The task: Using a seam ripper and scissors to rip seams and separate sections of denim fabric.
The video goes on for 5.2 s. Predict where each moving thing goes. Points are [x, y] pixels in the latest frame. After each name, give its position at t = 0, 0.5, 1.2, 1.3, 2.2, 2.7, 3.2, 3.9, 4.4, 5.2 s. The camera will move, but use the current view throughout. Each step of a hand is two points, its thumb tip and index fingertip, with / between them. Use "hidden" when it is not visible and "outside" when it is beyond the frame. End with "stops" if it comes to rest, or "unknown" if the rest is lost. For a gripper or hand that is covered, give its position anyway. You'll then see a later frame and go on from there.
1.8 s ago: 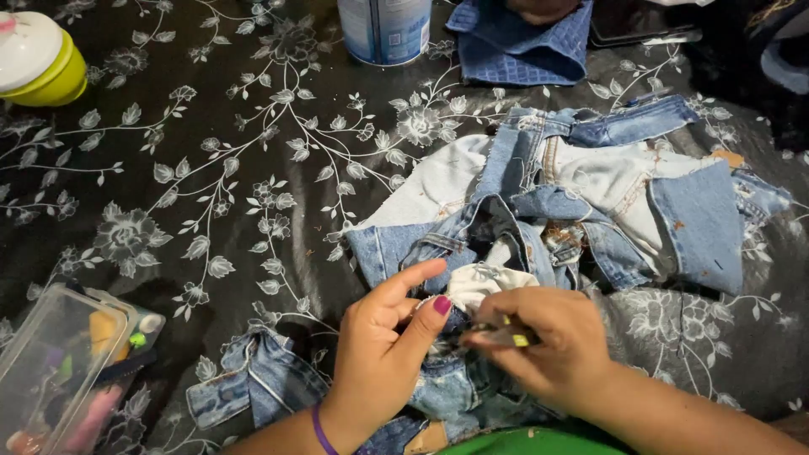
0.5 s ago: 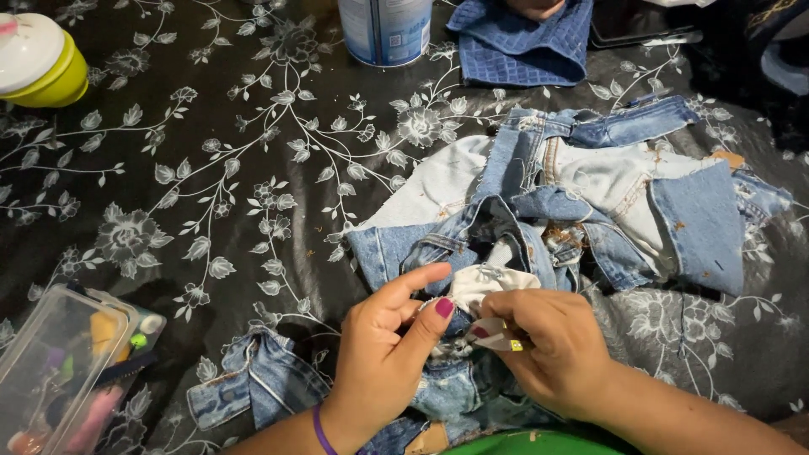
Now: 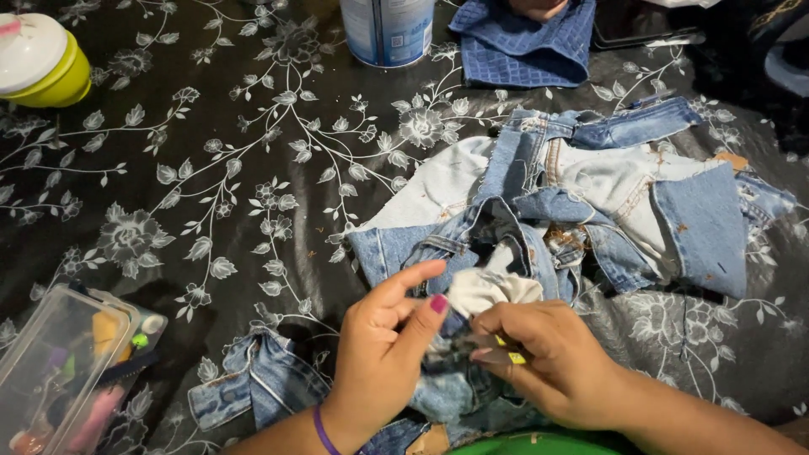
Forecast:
yellow-handled thread snips: [497, 349] [493, 334] [470, 400] [472, 400] [492, 345] [485, 350] [477, 353] [484, 330] stops
left hand: [444, 302]/[447, 264] [434, 293]/[440, 265] [426, 303]/[456, 309] [430, 299]/[460, 301] [445, 311]/[405, 334] [443, 296]/[426, 322] [432, 282]/[426, 309] [418, 273]/[403, 311] [415, 272]/[400, 314] [424, 279]/[411, 322]
right hand: [481, 356]/[484, 353] [461, 344]/[472, 318] [466, 399]/[452, 380] [471, 401]/[450, 381] [480, 340]/[461, 316] [474, 334]/[463, 320] [477, 355]/[468, 339] [496, 317]/[491, 353] [492, 316]/[509, 357] [488, 313]/[505, 354]

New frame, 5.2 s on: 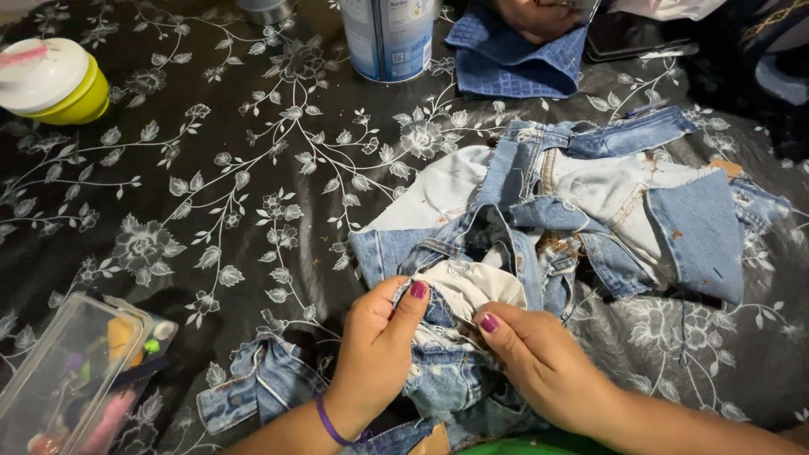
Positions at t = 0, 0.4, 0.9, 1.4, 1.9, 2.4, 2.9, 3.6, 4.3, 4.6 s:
left hand: [422, 284]/[410, 326] [429, 291]/[413, 330] [431, 292]/[412, 328] [418, 277]/[409, 316] [412, 272]/[422, 296] [413, 272]/[405, 311] [416, 274]/[430, 297] [425, 284]/[423, 321] [423, 279]/[421, 315] [430, 287]/[416, 326]

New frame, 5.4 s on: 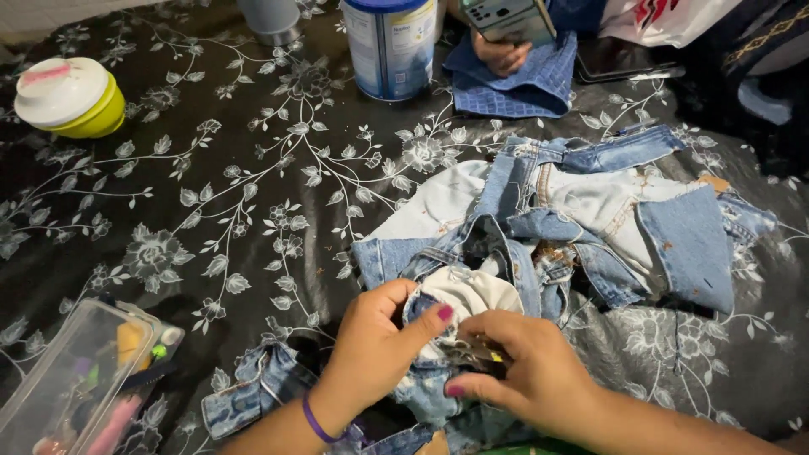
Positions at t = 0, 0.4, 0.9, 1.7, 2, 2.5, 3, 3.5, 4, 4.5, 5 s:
yellow-handled thread snips: [485, 356] [478, 383] [453, 400] [469, 369] [513, 324] [513, 313] [485, 331] [481, 333] [484, 331] [482, 332] [481, 337]
left hand: [450, 306]/[411, 327] [415, 320]/[384, 334] [414, 343]/[377, 343] [411, 320]/[425, 297] [446, 317]/[458, 311] [445, 312]/[452, 320] [441, 312]/[401, 343] [439, 315]/[401, 345] [437, 315]/[402, 344] [443, 319]/[403, 348] [445, 319]/[406, 350]
right hand: [451, 389]/[461, 337] [485, 366]/[461, 368] [464, 371]/[437, 368] [465, 354]/[460, 334] [486, 328]/[477, 312] [488, 323]/[472, 314] [485, 344]/[515, 360] [480, 347]/[509, 360] [486, 345]/[516, 365] [486, 346]/[520, 367] [494, 326]/[478, 365]

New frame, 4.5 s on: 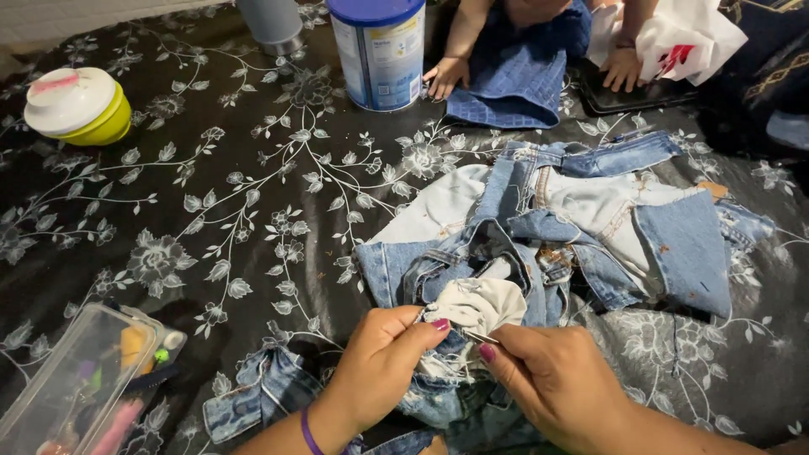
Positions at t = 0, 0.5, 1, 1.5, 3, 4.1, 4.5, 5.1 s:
left hand: [444, 325]/[404, 353] [446, 325]/[407, 356] [452, 329]/[422, 362] [438, 314]/[403, 346] [426, 313]/[421, 306] [452, 324]/[464, 336] [451, 324]/[468, 323] [456, 331]/[463, 338]
right hand: [486, 352]/[520, 373] [494, 331]/[478, 370] [489, 334]/[494, 375] [497, 327]/[504, 377] [492, 327]/[505, 371] [498, 328]/[496, 373] [493, 333]/[513, 371] [493, 346]/[496, 361]

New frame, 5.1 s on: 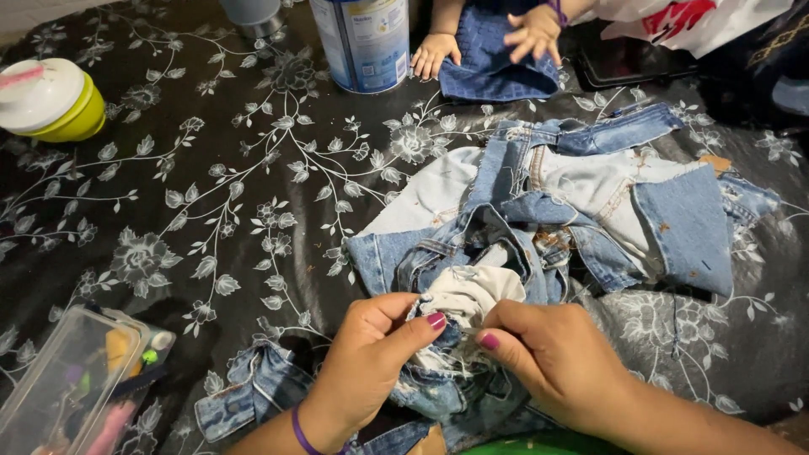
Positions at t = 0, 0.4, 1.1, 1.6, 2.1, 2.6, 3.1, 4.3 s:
left hand: [444, 319]/[452, 327] [445, 321]/[451, 334] [447, 322]/[454, 330] [446, 320]/[446, 338] [446, 320]/[418, 351] [448, 322]/[437, 345] stops
right hand: [483, 334]/[487, 348] [483, 346]/[499, 338] [475, 354]/[492, 338] [480, 350]/[501, 337] [476, 354]/[496, 334] [477, 356]/[502, 337] [474, 360]/[485, 341] [473, 358]/[500, 340]

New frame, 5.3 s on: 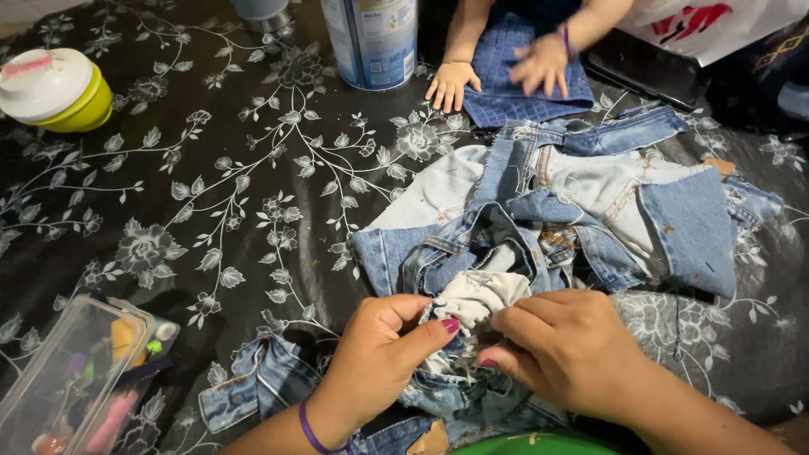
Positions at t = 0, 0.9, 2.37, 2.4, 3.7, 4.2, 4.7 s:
yellow-handled thread snips: [489, 337] [493, 338] [512, 347] [512, 347] [492, 373] stops
left hand: [455, 322]/[448, 343] [455, 319]/[439, 341] [452, 319]/[438, 303] stops
right hand: [478, 355]/[498, 336] [502, 337]/[502, 352] [473, 363]/[494, 329] [474, 363]/[496, 328] [467, 369]/[475, 398] [471, 369]/[473, 399] [472, 364]/[472, 392]

